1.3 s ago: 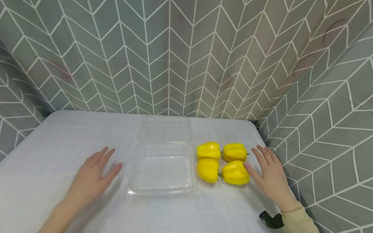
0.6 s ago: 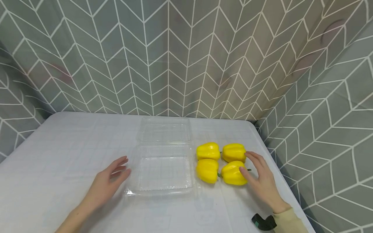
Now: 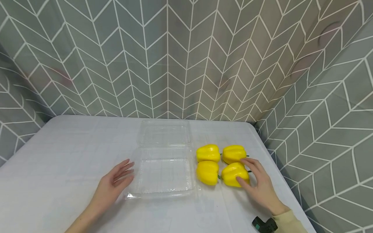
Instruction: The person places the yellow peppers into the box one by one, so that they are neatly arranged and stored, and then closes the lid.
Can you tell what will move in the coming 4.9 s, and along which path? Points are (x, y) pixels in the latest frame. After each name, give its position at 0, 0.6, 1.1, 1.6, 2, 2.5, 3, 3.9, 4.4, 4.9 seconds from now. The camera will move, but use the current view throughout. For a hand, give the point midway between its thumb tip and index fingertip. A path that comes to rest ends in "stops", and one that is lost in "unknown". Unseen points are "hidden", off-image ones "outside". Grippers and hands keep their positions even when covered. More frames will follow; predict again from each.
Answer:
yellow bell pepper: (235, 175) (235, 175) (235, 175) (235, 174) (235, 172) (235, 168) (231, 164) (210, 158) (199, 155) (192, 154)
right hand: (239, 171) (236, 173) (236, 173) (237, 171) (238, 170) (239, 167) (233, 163) (212, 157) (200, 153) (193, 152)

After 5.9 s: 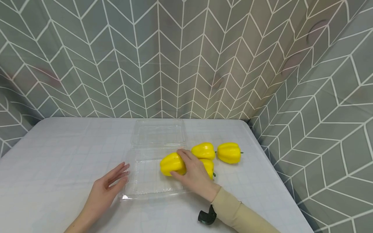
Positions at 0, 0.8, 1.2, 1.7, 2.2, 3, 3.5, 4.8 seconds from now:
right hand: (172, 163) (175, 160) (175, 159) (178, 158) (187, 155) (209, 146) (227, 145) (231, 150)

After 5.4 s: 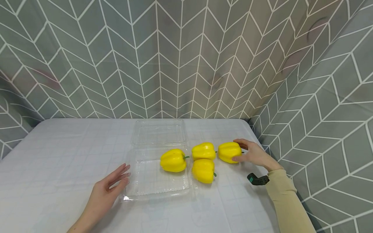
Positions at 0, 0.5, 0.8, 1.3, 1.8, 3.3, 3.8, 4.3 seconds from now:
yellow bell pepper: (230, 153) (230, 151) (231, 150) (231, 147) (231, 145) (211, 144) (204, 143) (197, 144)

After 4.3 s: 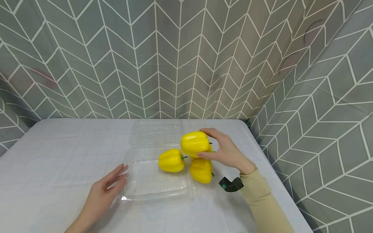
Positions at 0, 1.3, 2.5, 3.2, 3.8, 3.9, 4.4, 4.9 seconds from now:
yellow bell pepper: (195, 144) (167, 152) (145, 162) (143, 167) (143, 168) (144, 168) (144, 166) (145, 165)
right hand: (197, 143) (168, 152) (146, 162) (143, 167) (145, 168) (146, 167) (145, 167) (149, 164)

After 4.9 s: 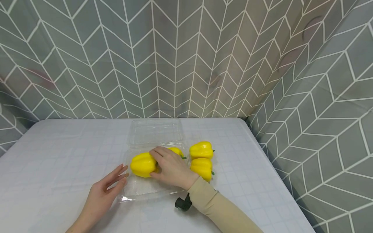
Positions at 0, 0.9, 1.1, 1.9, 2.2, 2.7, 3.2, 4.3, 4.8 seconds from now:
right hand: (148, 164) (155, 162) (159, 161) (180, 155) (187, 154) (196, 151) (204, 148) (206, 150) (207, 150)

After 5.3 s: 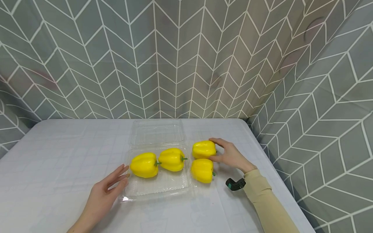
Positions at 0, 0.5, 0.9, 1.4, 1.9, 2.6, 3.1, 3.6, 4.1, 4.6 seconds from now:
yellow bell pepper: (204, 150) (204, 146) (203, 144) (200, 145) (197, 146) (187, 152) (182, 157) (173, 162) (163, 171) (154, 176)
right hand: (208, 150) (209, 146) (207, 144) (204, 144) (201, 146) (191, 153) (186, 157) (177, 164) (168, 172) (158, 176)

